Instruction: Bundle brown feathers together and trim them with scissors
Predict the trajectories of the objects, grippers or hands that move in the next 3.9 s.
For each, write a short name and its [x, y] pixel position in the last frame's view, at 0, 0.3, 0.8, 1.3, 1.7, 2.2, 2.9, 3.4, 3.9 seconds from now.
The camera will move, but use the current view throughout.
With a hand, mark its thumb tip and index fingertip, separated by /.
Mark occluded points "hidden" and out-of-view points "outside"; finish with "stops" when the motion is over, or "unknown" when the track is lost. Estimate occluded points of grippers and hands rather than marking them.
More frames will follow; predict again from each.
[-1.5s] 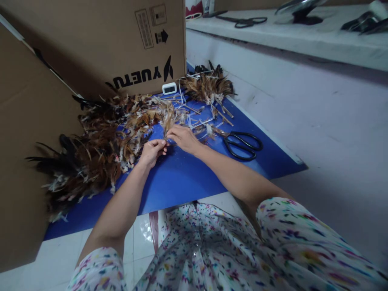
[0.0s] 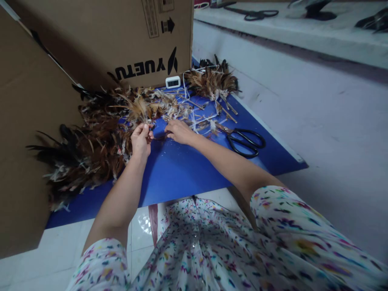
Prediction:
bundle of light brown feathers: [142, 112] [140, 113] [149, 115] [162, 116] [168, 119] [161, 118] [167, 120] stops
left hand: [150, 122]/[148, 127] [148, 123]/[147, 127] [155, 126]/[153, 129] [167, 131]/[163, 134] [170, 134]/[167, 137] [166, 131]/[163, 135] [170, 134]/[169, 137] [170, 136]/[170, 138] [172, 138]/[170, 140]
right hand: [168, 136]/[165, 134] [168, 135]/[168, 137] [177, 135]/[176, 129] [178, 131]/[176, 132] [177, 133]/[174, 135] [180, 123]/[179, 124] [171, 134]/[170, 136] [172, 129]/[171, 130] [172, 131]/[171, 132]

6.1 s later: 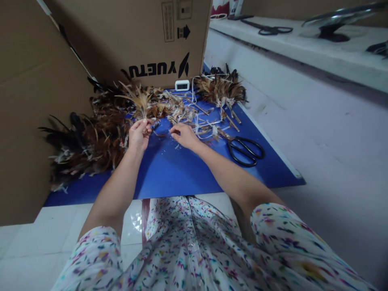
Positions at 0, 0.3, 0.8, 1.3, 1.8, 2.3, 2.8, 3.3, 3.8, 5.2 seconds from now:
bundle of light brown feathers: [141, 103] [134, 103] [141, 107] [159, 112] [166, 114] [168, 115] [173, 118] [174, 120] [170, 117] [175, 120]
left hand: [148, 118]/[146, 121] [143, 116]/[141, 121] [150, 120]/[149, 123] [163, 126]/[160, 129] [167, 130]/[165, 132] [169, 132]/[166, 134] [172, 134]/[170, 136] [173, 136]/[171, 137] [170, 133]/[167, 134] [173, 135]/[172, 136]
right hand: [173, 134]/[169, 134] [158, 135]/[158, 134] [168, 134]/[169, 134] [176, 133]/[175, 131] [176, 131]/[175, 130] [181, 129]/[177, 131] [180, 130]/[176, 132] [179, 130]/[176, 132] [179, 132]/[178, 134] [174, 133]/[174, 134]

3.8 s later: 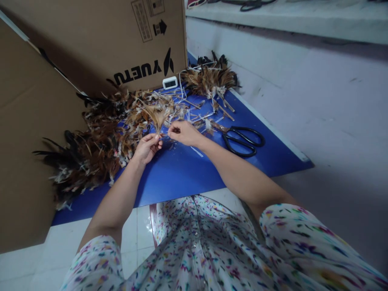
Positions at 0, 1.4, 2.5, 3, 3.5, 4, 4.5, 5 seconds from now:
bundle of light brown feathers: [158, 120] [163, 122] [162, 122] [162, 123] [163, 123] [163, 123] [155, 118] [150, 118]
right hand: [170, 134]/[169, 136] [165, 135]/[166, 137] [164, 133]/[168, 135] [165, 133]/[167, 135] [166, 134]/[166, 135] [165, 134]/[167, 135] [171, 115]/[174, 119] [181, 122]/[179, 117]

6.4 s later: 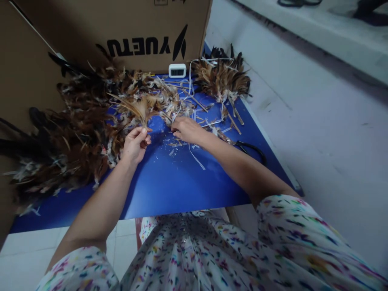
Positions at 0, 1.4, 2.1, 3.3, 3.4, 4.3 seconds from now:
bundle of light brown feathers: [141, 111] [145, 111] [158, 122] [166, 129] stops
left hand: [148, 130]/[145, 132] [152, 132]/[149, 135] [157, 137]/[155, 140] [163, 141]/[161, 145] stops
right hand: [175, 133]/[172, 135] [174, 120]/[174, 121] [166, 130]/[163, 132] [169, 136]/[169, 140] stops

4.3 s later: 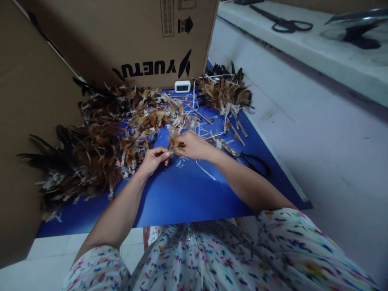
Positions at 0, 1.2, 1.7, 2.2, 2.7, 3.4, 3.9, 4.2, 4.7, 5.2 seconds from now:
bundle of light brown feathers: [173, 142] [121, 118] [120, 119] [119, 117] [132, 121] [148, 124] [153, 125] [155, 124] [157, 126] [158, 126]
left hand: [172, 153]/[169, 158] [134, 135]/[132, 139] [132, 135]/[130, 140] [131, 134]/[130, 139] [141, 138]/[137, 140] [155, 143]/[150, 144] [158, 144]/[154, 146] [159, 145]/[156, 145] stops
right hand: [176, 149]/[176, 152] [159, 138]/[154, 137] [160, 133]/[157, 133] [146, 155]/[145, 156] [186, 137]/[182, 136] [204, 151]/[201, 147] [198, 130]/[196, 131] [206, 125]/[203, 125] [221, 143]/[218, 143] [214, 144]/[214, 146]

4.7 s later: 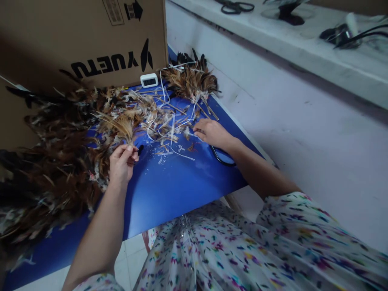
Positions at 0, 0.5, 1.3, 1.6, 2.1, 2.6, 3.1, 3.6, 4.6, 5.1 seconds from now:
bundle of light brown feathers: [125, 129] [128, 128] [133, 129] [139, 131] [152, 138] [157, 141] [161, 141] stops
left hand: [134, 148]/[132, 150] [136, 149]/[133, 150] [139, 150]/[137, 151] [146, 152]/[144, 153] [156, 156]/[153, 157] [158, 157]/[156, 157] [161, 158]/[159, 159] [164, 159]/[162, 159] stops
right hand: [196, 132]/[194, 133] [191, 134]/[192, 137] [190, 134]/[190, 136] [188, 137]/[190, 138] [166, 149]/[170, 151] [160, 158]/[161, 155] [161, 151]/[167, 153] [162, 152]/[167, 152] [165, 154]/[165, 153] [165, 155]/[165, 153]

